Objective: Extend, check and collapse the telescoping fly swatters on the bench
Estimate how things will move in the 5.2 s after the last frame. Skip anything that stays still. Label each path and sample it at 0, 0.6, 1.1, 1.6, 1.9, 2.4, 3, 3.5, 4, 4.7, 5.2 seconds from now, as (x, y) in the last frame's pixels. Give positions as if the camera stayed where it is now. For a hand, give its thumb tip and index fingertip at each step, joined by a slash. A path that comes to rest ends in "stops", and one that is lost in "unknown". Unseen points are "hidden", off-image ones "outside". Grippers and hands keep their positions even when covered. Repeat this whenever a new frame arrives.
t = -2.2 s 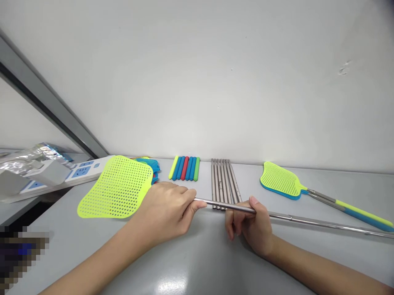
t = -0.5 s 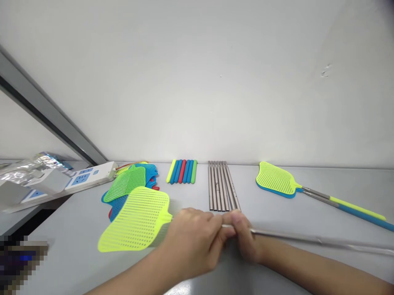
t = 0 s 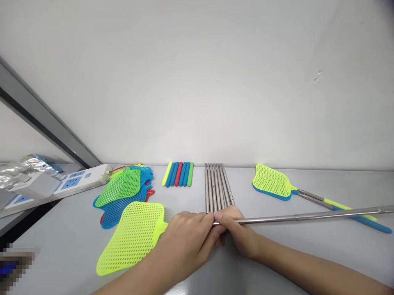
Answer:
neon yellow telescoping fly swatter: (246, 221) (248, 216) (230, 208) (228, 209) (228, 211) (231, 211) (233, 212) (236, 212) stops
left hand: (219, 229)/(215, 234) (195, 205)/(193, 199) (170, 169)/(174, 154) (166, 169)/(165, 164) (162, 173)/(162, 172) (164, 178)/(164, 177) (170, 180)/(168, 177) (171, 180)/(169, 178) (172, 182)/(169, 178) stops
right hand: (215, 212)/(221, 248) (222, 203)/(227, 228) (231, 199)/(232, 227) (227, 197)/(224, 228) (229, 199)/(224, 230) (233, 199)/(228, 233) (235, 198)/(230, 229) (235, 198)/(230, 229) (235, 198)/(230, 229) (236, 197)/(230, 226) (236, 196)/(230, 225)

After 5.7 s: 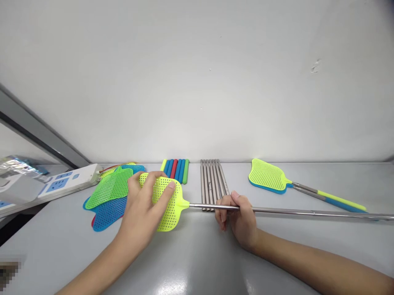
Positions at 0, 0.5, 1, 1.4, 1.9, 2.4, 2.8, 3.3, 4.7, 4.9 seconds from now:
neon yellow telescoping fly swatter: (236, 208) (236, 209) (235, 211) (230, 209) (229, 210) (234, 214) (235, 213) (237, 214) (241, 215) (241, 217)
left hand: (171, 183)/(167, 178) (176, 184)/(165, 181) (172, 179)/(165, 178) (152, 161)/(148, 167) (140, 159)/(136, 166) (138, 161)/(135, 166) (142, 163)/(139, 171) (144, 166)/(143, 175) (149, 172)/(147, 180) (151, 174)/(149, 179)
right hand: (232, 192)/(226, 222) (234, 190)/(210, 200) (234, 192)/(209, 205) (235, 198)/(216, 198) (230, 199)/(227, 233) (240, 200)/(241, 231) (241, 199)/(244, 231) stops

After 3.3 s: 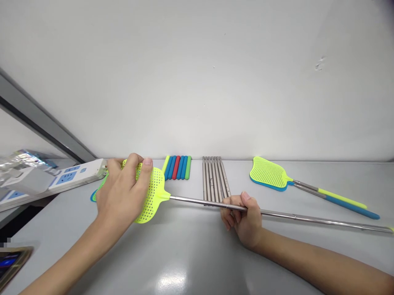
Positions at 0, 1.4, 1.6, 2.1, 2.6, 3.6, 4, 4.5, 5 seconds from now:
neon yellow telescoping fly swatter: (236, 207) (240, 208) (241, 211) (243, 216) (241, 217) (234, 205) (233, 201) (246, 205) (249, 201)
left hand: (148, 160)/(147, 169) (153, 166)/(150, 174) (154, 168)/(153, 173) (155, 173)/(156, 176) (157, 174)/(160, 180) (180, 181)/(172, 163) (199, 205)/(192, 172) (200, 210)/(200, 185) (198, 209)/(201, 186)
right hand: (241, 193)/(243, 223) (242, 192)/(243, 221) (243, 194)/(244, 223) (245, 198)/(243, 229) (244, 199)/(242, 230) (228, 190)/(229, 220) (229, 187)/(227, 214) (224, 188)/(227, 214) (226, 185)/(230, 212)

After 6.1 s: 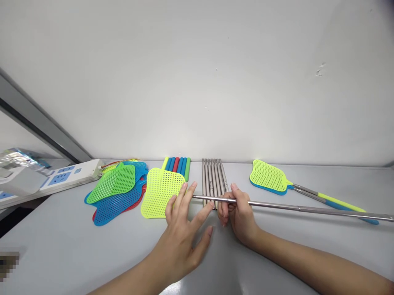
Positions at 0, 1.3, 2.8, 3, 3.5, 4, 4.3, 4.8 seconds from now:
neon yellow telescoping fly swatter: (249, 203) (249, 171) (251, 193) (250, 197) (243, 206) (236, 216) (248, 225) (258, 223)
left hand: (203, 224)/(214, 203) (204, 223)/(204, 195) (202, 221)/(197, 238) (203, 223)/(197, 240) (201, 224)/(196, 241) (200, 227)/(196, 243) (202, 234)/(201, 249) (215, 234)/(212, 248)
right hand: (231, 184)/(225, 217) (289, 130)/(272, 157) (276, 155)/(282, 179) (274, 161)/(279, 185) (265, 172)/(266, 196) (261, 185)/(258, 210) (255, 197)/(254, 226) (240, 203)/(240, 229)

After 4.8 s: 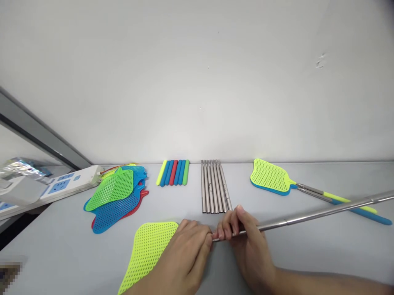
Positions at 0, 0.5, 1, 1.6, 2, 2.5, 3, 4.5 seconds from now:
neon yellow telescoping fly swatter: (259, 229) (250, 226) (249, 223) (249, 223) (249, 226) (247, 226) (248, 222) (245, 216)
left hand: (213, 240)/(211, 255) (211, 239)/(208, 248) (202, 238)/(208, 243) (200, 233)/(206, 238) (205, 234)/(204, 239) (203, 230)/(200, 238) (202, 234)/(203, 236) (195, 228)/(186, 238)
right hand: (239, 207)/(239, 235) (225, 210)/(221, 231) (221, 210)/(217, 231) (220, 209)/(214, 229) (219, 211)/(214, 228) (216, 212)/(207, 231) (219, 212)/(212, 227) (222, 204)/(223, 229)

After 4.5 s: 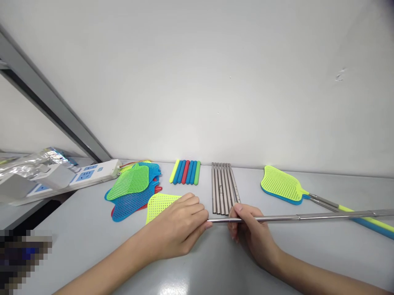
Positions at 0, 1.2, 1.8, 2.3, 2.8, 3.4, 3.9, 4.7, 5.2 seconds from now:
neon yellow telescoping fly swatter: (259, 219) (252, 219) (254, 227) (252, 229) (262, 222) (261, 223) (248, 220) (257, 224) (260, 226)
left hand: (210, 225)/(200, 234) (201, 221)/(188, 231) (205, 229)/(192, 242) (212, 229)/(200, 242) (215, 227)/(202, 241) (218, 235)/(237, 228) (219, 225)/(222, 239) (197, 208)/(204, 231) (198, 212)/(211, 240)
right hand: (235, 205)/(235, 229) (246, 201)/(252, 232) (245, 210)/(258, 245) (244, 208)/(252, 243) (239, 205)/(249, 238) (235, 207)/(245, 236) (240, 204)/(248, 240) (235, 207)/(240, 245) (237, 208)/(240, 250)

